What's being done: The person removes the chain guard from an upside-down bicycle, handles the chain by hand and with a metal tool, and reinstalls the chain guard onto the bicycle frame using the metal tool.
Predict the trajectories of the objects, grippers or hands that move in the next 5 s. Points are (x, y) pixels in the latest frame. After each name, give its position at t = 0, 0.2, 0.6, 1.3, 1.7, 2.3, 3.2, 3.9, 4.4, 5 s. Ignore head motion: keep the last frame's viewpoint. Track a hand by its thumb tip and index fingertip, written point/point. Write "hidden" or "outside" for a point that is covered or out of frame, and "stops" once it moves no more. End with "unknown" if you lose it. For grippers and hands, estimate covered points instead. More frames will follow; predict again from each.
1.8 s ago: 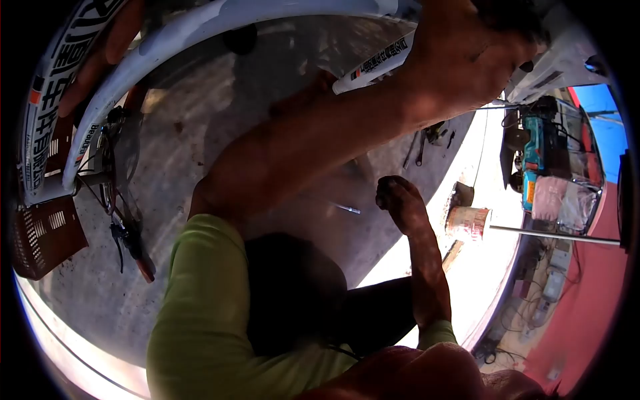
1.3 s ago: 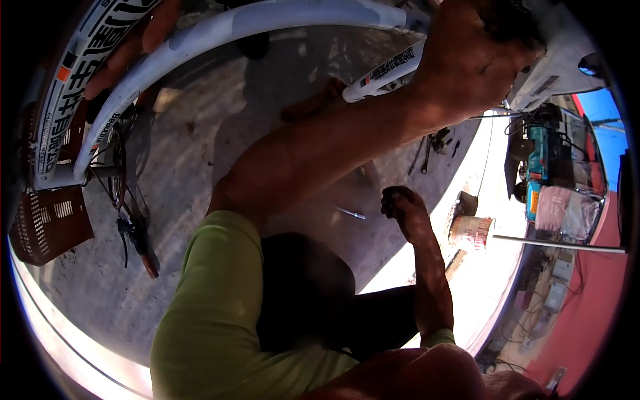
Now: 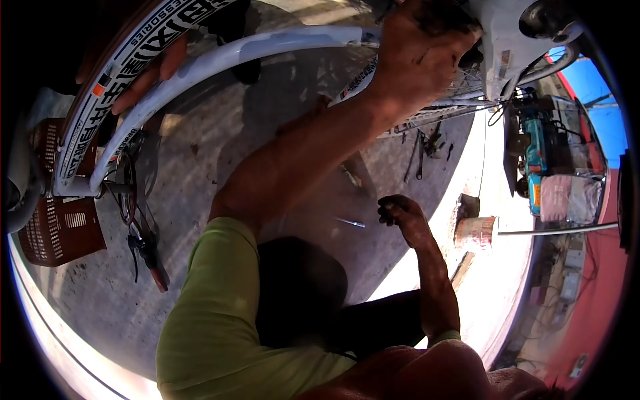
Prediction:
left hand: (478, 31)/(474, 23) (477, 29)/(473, 19) (473, 36)/(471, 28) (479, 32)/(473, 28) (479, 32)/(472, 34) (482, 25)/(475, 28) (461, 18)/(470, 28) (469, 29)/(471, 20) (474, 33)/outside (476, 33)/(471, 27)
right hand: (389, 206)/(381, 202) (389, 208)/(382, 203) (393, 213)/(386, 208) (397, 217)/(392, 213) (396, 215)/(390, 213) (396, 216)/(389, 213) (394, 217)/(388, 211) (388, 218)/(383, 213) stops

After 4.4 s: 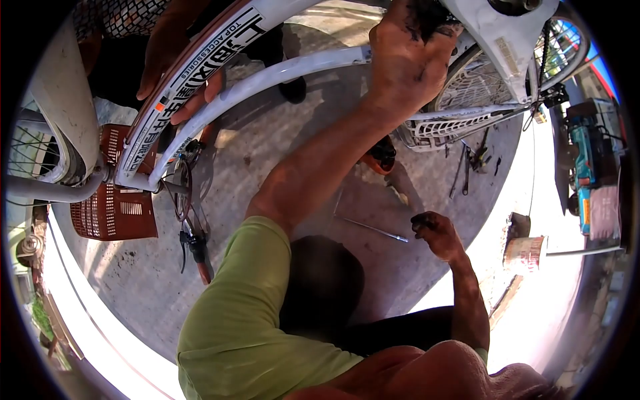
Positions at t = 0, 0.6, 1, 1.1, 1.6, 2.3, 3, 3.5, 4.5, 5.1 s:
metal T-handle socket wrench: (369, 228) (369, 228) (369, 228) (369, 228) (369, 228) (369, 228) (369, 228) (369, 228) (364, 223) (372, 151)
left hand: (452, 28)/outside (452, 28)/(449, 23) (458, 34)/(454, 28) (452, 36)/(449, 26) (451, 35)/(450, 21) (433, 48)/(438, 26) (452, 37)/(451, 19) (452, 26)/(454, 25) (334, 225)/(336, 219) (302, 179)/(316, 175)
right hand: (419, 228)/(414, 223) (420, 228)/(416, 222) (420, 227)/(416, 222) (419, 227)/(415, 222) (419, 227)/(416, 222) (420, 225)/(417, 221) (418, 224)/(415, 221) (413, 224)/(410, 221) (405, 210)/(399, 205) (373, 146)/(364, 146)

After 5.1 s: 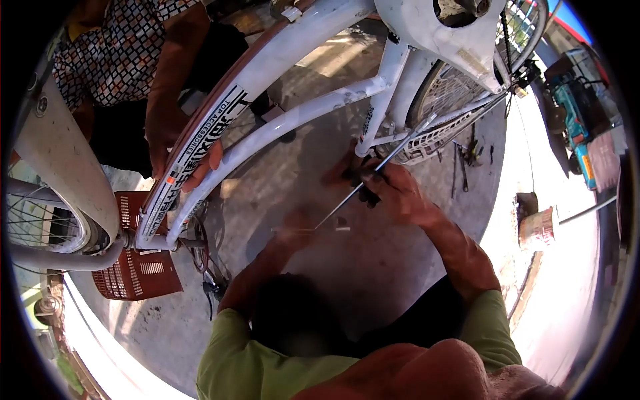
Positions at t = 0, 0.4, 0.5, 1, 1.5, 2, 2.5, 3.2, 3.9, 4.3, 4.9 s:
metal T-handle socket wrench: (368, 178) (370, 131) (369, 132) (372, 123) (380, 117) (376, 117) (376, 116) (380, 117) (375, 122) stops
left hand: (309, 217)/(322, 210) (286, 212)/(309, 197) (290, 213)/(313, 196) (315, 180)/(348, 166) (337, 188)/(336, 172) (322, 186)/(342, 190) (325, 193)/(323, 181) (332, 200)/(350, 187) (330, 194)/(351, 196) (321, 179)/(314, 163) (330, 192)/(327, 180)
right hand: (366, 179)/(359, 180) (356, 144)/(355, 145) (356, 145)/(356, 145) (355, 137)/(364, 143) (361, 134)/(366, 136) (354, 138)/(365, 140) (354, 137)/(363, 142) (364, 135)/(364, 132) (353, 144)/(354, 145) stops

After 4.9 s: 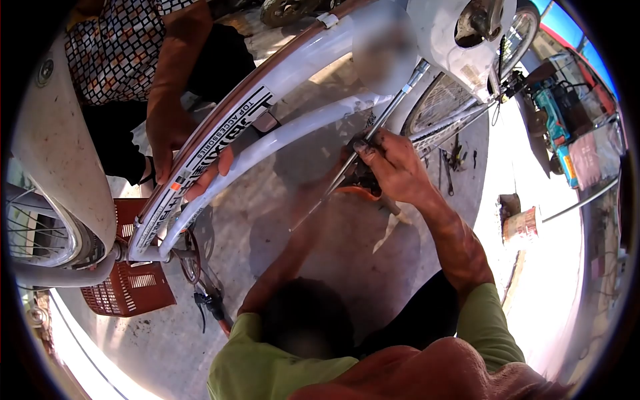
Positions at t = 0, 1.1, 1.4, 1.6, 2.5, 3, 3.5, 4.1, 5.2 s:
left hand: (330, 198)/(327, 187) (345, 194)/(347, 179) (326, 197)/(327, 188) (338, 197)/(344, 187) (339, 199)/(357, 190) (349, 204)/(360, 166) (357, 187)/(358, 176) (344, 180)/(341, 167) (350, 191)/(351, 174)

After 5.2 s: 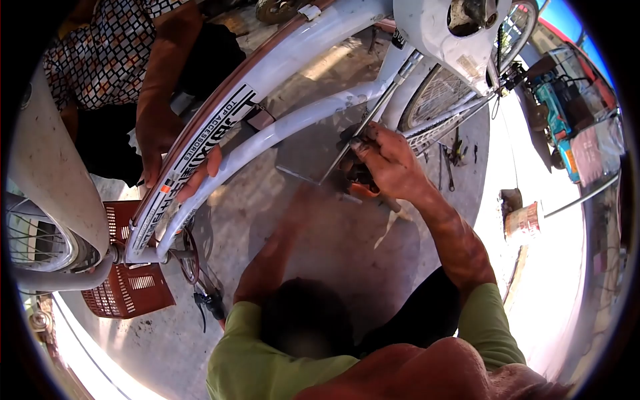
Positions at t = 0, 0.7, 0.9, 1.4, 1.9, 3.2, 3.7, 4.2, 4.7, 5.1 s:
metal T-handle socket wrench: (369, 119) (375, 118) (373, 116) (372, 115) (374, 111) (412, 199) (429, 219) (481, 208) (534, 190) (527, 163)
left hand: (345, 188)/(346, 172) (337, 180)/(352, 170) (341, 163)/(351, 161) (334, 176)/(331, 171) (338, 182)/(339, 174) (395, 259)/(397, 251) (417, 263)/(422, 255) (446, 220)/(445, 209) (516, 153)/(514, 160) (505, 119)/(506, 125)
right hand: (356, 148)/(349, 141) (366, 147)/(359, 141) (370, 141)/(361, 136) (365, 139)/(357, 134) (367, 138)/(363, 132) (408, 234)/(405, 224) (429, 235)/(421, 232) (506, 223)/(496, 224) (551, 222)/(547, 208) (543, 211)/(544, 191)

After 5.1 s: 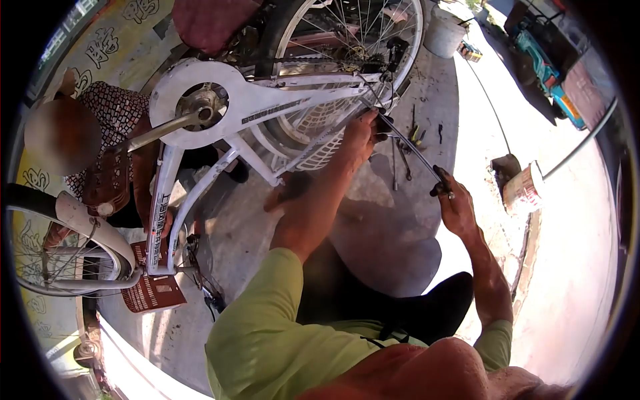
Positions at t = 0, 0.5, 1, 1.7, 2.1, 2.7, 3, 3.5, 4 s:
metal T-handle socket wrench: (409, 145) (406, 130) (407, 127) (405, 132) (415, 139) (421, 139) (420, 139) (409, 130) (415, 133)
left hand: (376, 109)/(381, 113) (378, 103)/(384, 106) (376, 102)/(383, 105) stops
right hand: (444, 191)/(439, 168) (447, 179)/(437, 152) (452, 179)/(440, 149) (441, 162)/(433, 168) (451, 158)/(442, 165) (465, 156)/(451, 167) (472, 154)/(453, 166) stops

